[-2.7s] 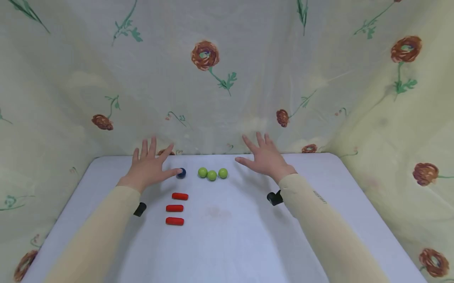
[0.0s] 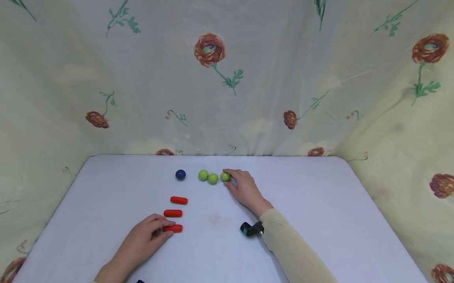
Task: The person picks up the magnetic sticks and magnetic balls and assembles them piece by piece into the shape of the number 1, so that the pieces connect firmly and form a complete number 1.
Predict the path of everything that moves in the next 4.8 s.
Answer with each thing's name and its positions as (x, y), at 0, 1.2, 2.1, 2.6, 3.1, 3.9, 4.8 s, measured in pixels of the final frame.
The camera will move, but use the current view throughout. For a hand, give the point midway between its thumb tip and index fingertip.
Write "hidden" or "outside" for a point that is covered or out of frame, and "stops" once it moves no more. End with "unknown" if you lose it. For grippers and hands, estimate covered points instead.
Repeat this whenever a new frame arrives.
green magnetic ball: (225, 177) (238, 189) (233, 196) stops
red magnetic stick: (173, 229) (173, 229) (173, 229) (173, 228) (175, 228) (207, 223) (222, 209)
left hand: (183, 224) (183, 224) (183, 224) (183, 224) (187, 224) (215, 219) (229, 207)
right hand: (229, 174) (241, 186) (239, 191) stops

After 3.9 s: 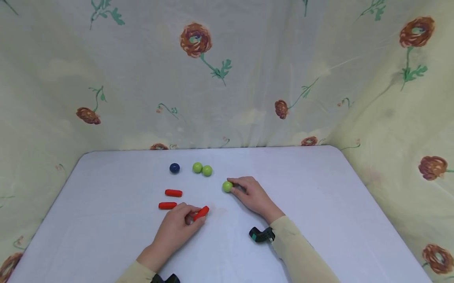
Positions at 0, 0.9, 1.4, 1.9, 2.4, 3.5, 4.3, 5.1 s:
red magnetic stick: (201, 214) (215, 201) (218, 196) (219, 196) (221, 197) stops
left hand: (210, 211) (223, 198) (227, 194) (227, 194) (228, 195) (229, 198) (214, 185) (182, 165)

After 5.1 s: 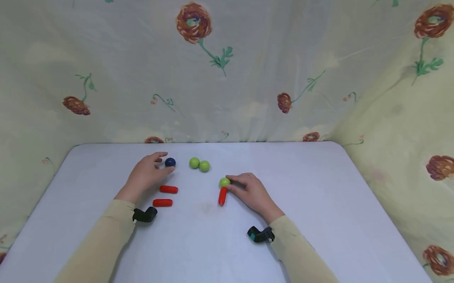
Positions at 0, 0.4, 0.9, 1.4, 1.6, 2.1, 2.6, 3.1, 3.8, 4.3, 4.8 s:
dark blue magnetic ball: (170, 163) (170, 163) (169, 163) (168, 161) (168, 162) (172, 167) (180, 178) (188, 187) (203, 204) (205, 208) (208, 209)
left hand: (178, 161) (179, 159) (179, 161) (178, 160) (178, 160) (183, 166) (192, 175) (200, 185) (213, 199) (215, 204) (215, 207)

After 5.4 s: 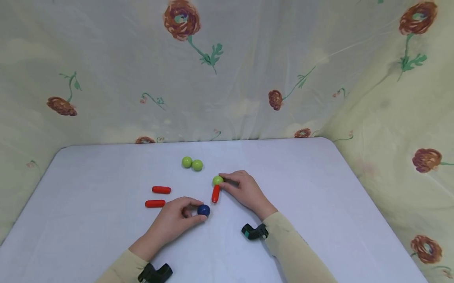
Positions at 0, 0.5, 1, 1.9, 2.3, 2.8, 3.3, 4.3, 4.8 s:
left hand: (211, 207) (212, 207) (215, 207) (216, 206) (216, 206) (217, 205) (217, 205) (216, 205) (197, 206)

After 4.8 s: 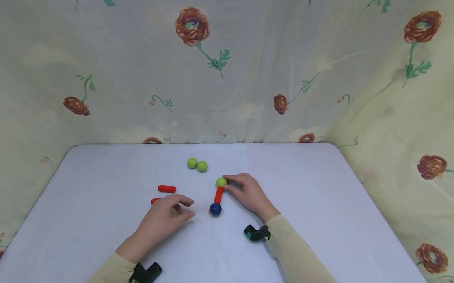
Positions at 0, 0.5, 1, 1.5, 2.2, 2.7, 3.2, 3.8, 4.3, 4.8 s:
red magnetic stick: (155, 201) (155, 201) (155, 201) (161, 201) (161, 203) (159, 203) (158, 202) (166, 205) (183, 212) (193, 216)
left hand: (201, 205) (172, 196) (168, 195) (170, 197) (169, 200) (170, 200) (169, 198) (177, 201) (191, 210) (200, 213)

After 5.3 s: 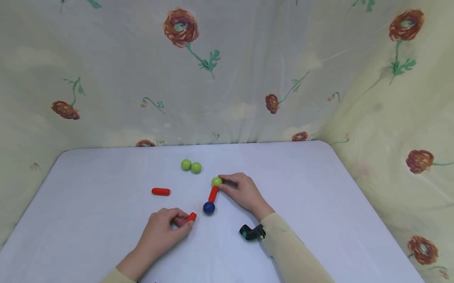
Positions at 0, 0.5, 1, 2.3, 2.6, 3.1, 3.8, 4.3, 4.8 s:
red magnetic stick: (190, 219) (191, 219) (193, 220) (202, 218) stops
left hand: (198, 216) (199, 216) (201, 216) (209, 216) (208, 215) stops
right hand: (223, 179) (224, 180) (224, 180) (224, 179) (224, 179) (224, 179) (227, 181) (218, 195) (213, 202)

